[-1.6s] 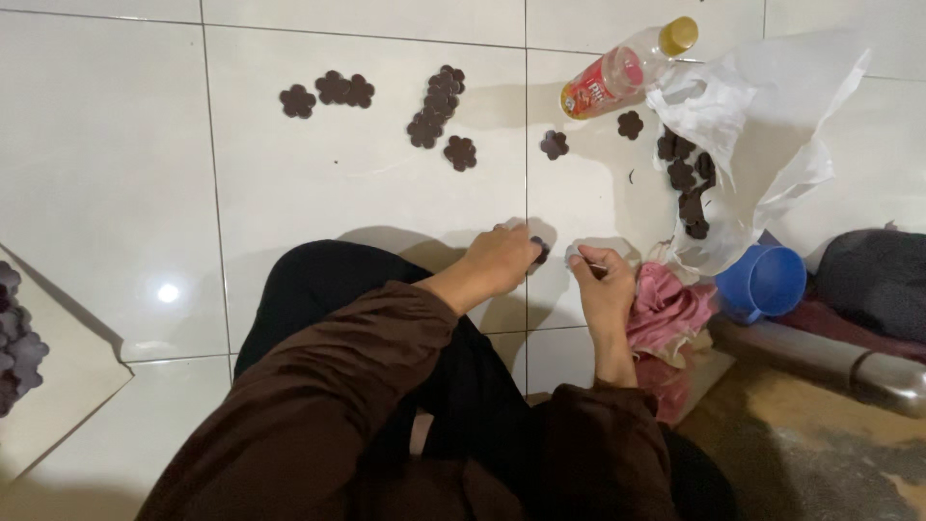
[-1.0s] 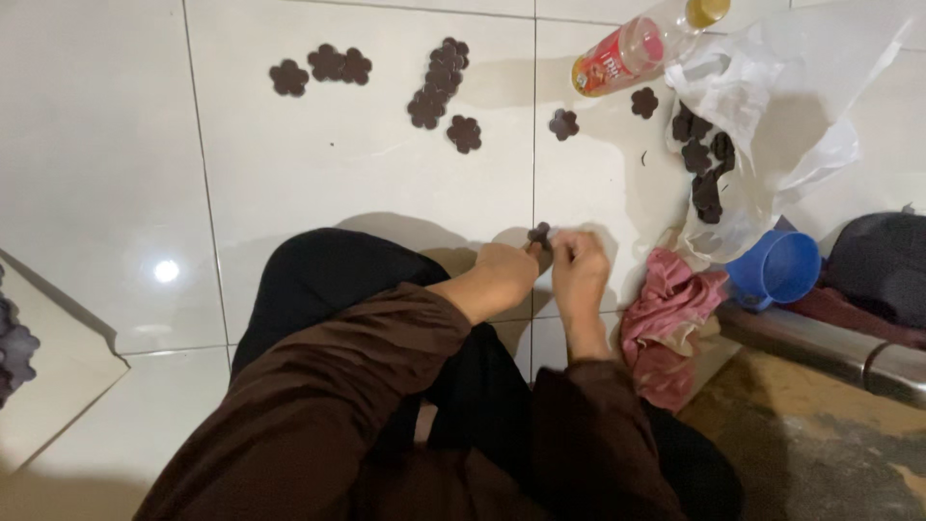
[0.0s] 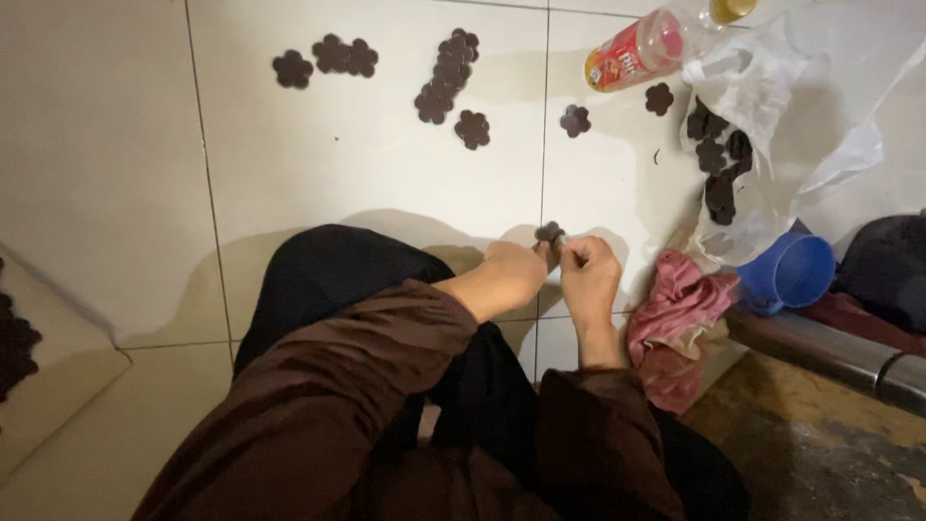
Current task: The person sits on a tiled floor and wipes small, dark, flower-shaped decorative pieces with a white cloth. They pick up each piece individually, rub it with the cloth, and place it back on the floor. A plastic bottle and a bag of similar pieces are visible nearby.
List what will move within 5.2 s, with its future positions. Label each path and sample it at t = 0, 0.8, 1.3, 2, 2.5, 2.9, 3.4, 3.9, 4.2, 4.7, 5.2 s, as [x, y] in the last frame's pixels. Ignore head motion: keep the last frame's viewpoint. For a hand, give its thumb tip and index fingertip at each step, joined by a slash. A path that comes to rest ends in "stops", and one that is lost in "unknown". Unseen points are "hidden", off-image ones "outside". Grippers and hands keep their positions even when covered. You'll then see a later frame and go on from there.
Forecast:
plastic bottle with red label: [658, 45] [658, 45] [658, 45] [658, 45] [668, 46] [659, 124] [688, 214] [727, 160] [716, 126] stops
small white wiping cloth: [564, 245] [559, 232] [568, 221] [574, 218] [574, 226] [574, 226] [574, 226] [574, 226] [574, 226] [575, 220] [593, 183]
dark flower-shaped piece: [550, 234] [548, 239] [550, 241] [553, 245] [565, 240] [569, 247] [572, 249] [572, 249] [571, 248] [574, 248] [568, 255]
left hand: [520, 281]/[547, 232] [521, 305]/[542, 266] [520, 300]/[536, 272] [540, 304]/[533, 287] [555, 297]/[550, 270] [559, 302]/[550, 282] [565, 308]/[559, 287] [565, 307]/[554, 288] [558, 300]/[550, 288] [556, 300]/[564, 271] [555, 243]/[567, 235]
right hand: [563, 236]/[568, 239] [561, 230]/[565, 227] [572, 219]/[577, 220] [573, 223]/[578, 213] [623, 44]/outside [642, 146]/[691, 82] [698, 226]/[691, 190] [687, 178]/[742, 138] [682, 121]/[777, 87] [588, 245]/[597, 224] [605, 200]/[616, 197]

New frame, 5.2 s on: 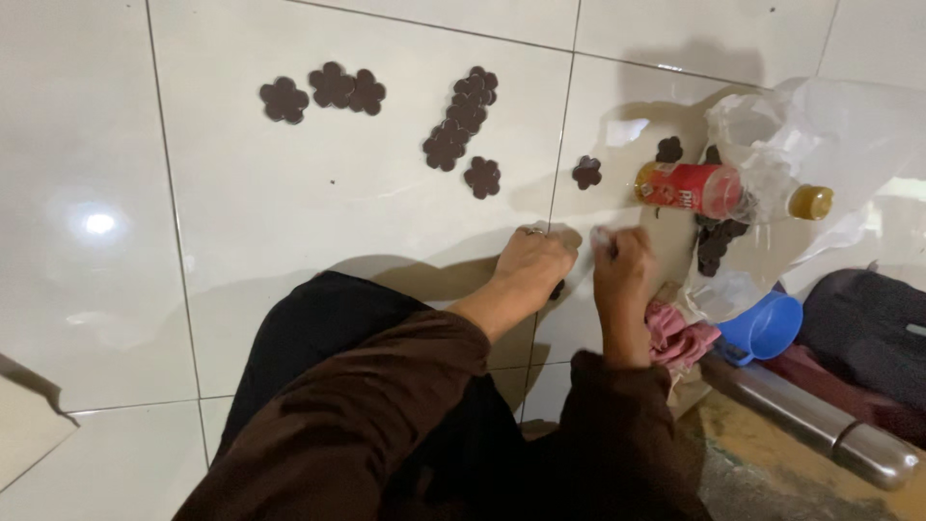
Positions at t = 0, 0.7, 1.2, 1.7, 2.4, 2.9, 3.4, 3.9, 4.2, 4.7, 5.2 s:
small white wiping cloth: [600, 239] [580, 274] [584, 256] [578, 267] [584, 261] [584, 269] [586, 270] [607, 247] [578, 276] [574, 286] [572, 288]
dark flower-shaped piece: [557, 288] [559, 278] [561, 271] [556, 272] [560, 271] [559, 269] stops
left hand: [545, 275]/[558, 269] [559, 256]/[560, 250] [535, 241]/[572, 195] [532, 252]/[570, 196] [536, 251]/[569, 197] [531, 253]/[569, 198] [530, 254]/[568, 197] [526, 256]/[571, 197] [535, 246]/[579, 196] [538, 248]/[585, 218] [544, 245]/[586, 213]
right hand: [597, 233]/[607, 232] [567, 272]/[573, 273] [566, 259]/[573, 260] [561, 268]/[567, 267] [569, 262]/[577, 267] [567, 272]/[579, 277] [572, 269]/[584, 275] [593, 245]/[609, 249] [568, 276]/[574, 275] [553, 283]/[560, 286] [552, 287]/[558, 289]

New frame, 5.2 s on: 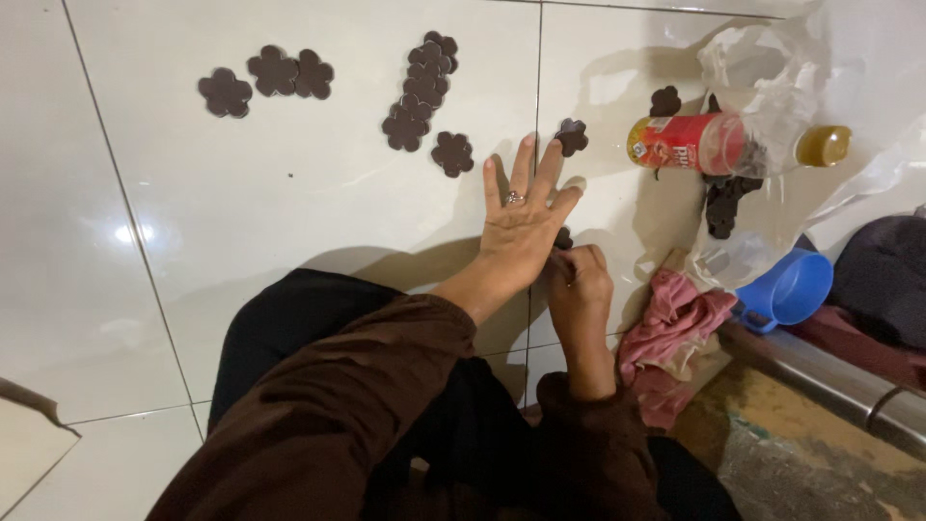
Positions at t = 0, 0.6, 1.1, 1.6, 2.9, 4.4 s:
small white wiping cloth: [563, 265] [572, 266] [576, 259] [566, 247] [547, 255] [567, 234]
left hand: [539, 220]/[582, 182] [542, 231]/[563, 227] [548, 235]/[555, 237] [542, 219]/[551, 211] [541, 218]/[539, 213] [533, 225]/[537, 216]
right hand: [553, 263]/[560, 265] [569, 261]/[578, 268] [570, 259]/[580, 261] [558, 244]/[564, 241] [534, 253]/[536, 250] [558, 237]/[569, 235]

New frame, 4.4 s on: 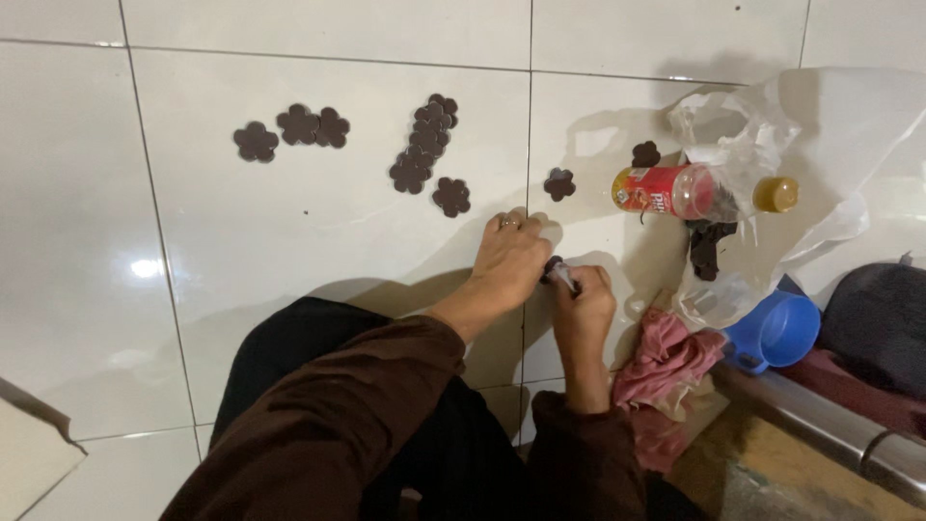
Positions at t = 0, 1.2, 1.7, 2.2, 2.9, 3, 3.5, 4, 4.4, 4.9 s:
small white wiping cloth: [563, 275] [574, 277] [578, 275] [594, 275] [561, 276] [557, 276] [570, 267] [578, 269] [577, 270] [610, 269]
dark flower-shaped piece: [553, 268] [551, 277] [553, 278] [555, 282] [548, 286] [546, 286] [552, 283] stops
left hand: [530, 266]/[535, 257] [538, 266]/[545, 260] [528, 266]/[542, 251] [534, 280]/[548, 263] [540, 265]/[552, 243] [538, 264]/[551, 243] [535, 262]/[554, 238] [535, 263]/[554, 239] [534, 264]/[552, 241] [536, 273]/[549, 267]
right hand: [555, 278]/[565, 276] [561, 283]/[565, 281] [567, 275]/[573, 277] [585, 274]/[590, 274] [552, 274]/[558, 265] [550, 274]/[556, 265] [569, 266]/[577, 257] [566, 270]/[574, 262] [564, 270]/[571, 263] [602, 267]/[608, 262]

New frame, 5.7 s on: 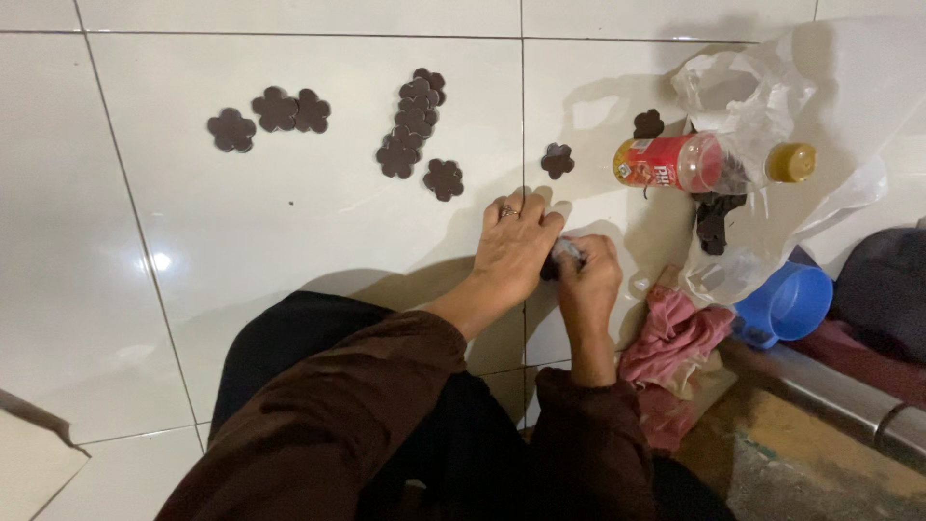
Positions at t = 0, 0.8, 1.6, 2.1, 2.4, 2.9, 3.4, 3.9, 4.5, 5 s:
small white wiping cloth: [567, 252] [568, 259] [559, 271] [560, 270] [556, 271] [550, 274] [557, 274] [566, 269] stops
left hand: [534, 248]/[556, 218] [539, 248]/[552, 240] [542, 257]/[545, 256] [539, 258]/[545, 260] [540, 257]/[544, 258] [539, 256]/[543, 260] [536, 254]/[543, 262] [529, 255]/[543, 252] stops
right hand: [566, 250]/[571, 242] [569, 260]/[572, 251] [551, 267]/[557, 266] [554, 277]/[558, 270] [538, 284]/[543, 281] [542, 273]/[547, 268] [556, 276]/[559, 271] [565, 271]/[565, 263] [565, 270]/[570, 267] [569, 271]/[573, 266]

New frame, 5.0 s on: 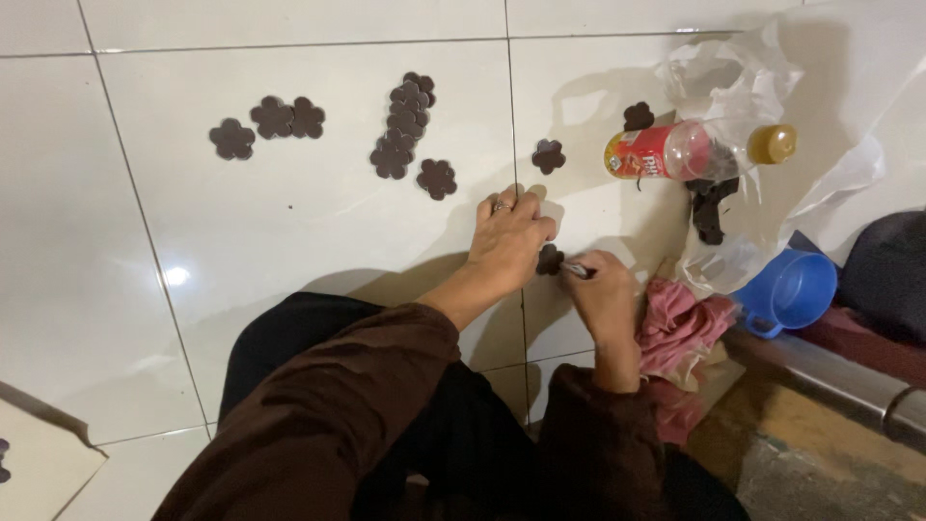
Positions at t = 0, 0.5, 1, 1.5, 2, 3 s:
small white wiping cloth: [573, 269] [588, 270] [589, 259] [562, 247] [541, 286] [560, 260]
left hand: [531, 242]/[545, 243] [532, 242]/[545, 242] [530, 244]/[547, 237] [538, 242]/[558, 230] [538, 233]/[548, 226] outside
right hand: [570, 268]/[575, 263] [572, 269]/[578, 264] [574, 256]/[577, 248] [561, 241]/[569, 231] [536, 272]/[538, 261] [565, 290]/[575, 258]

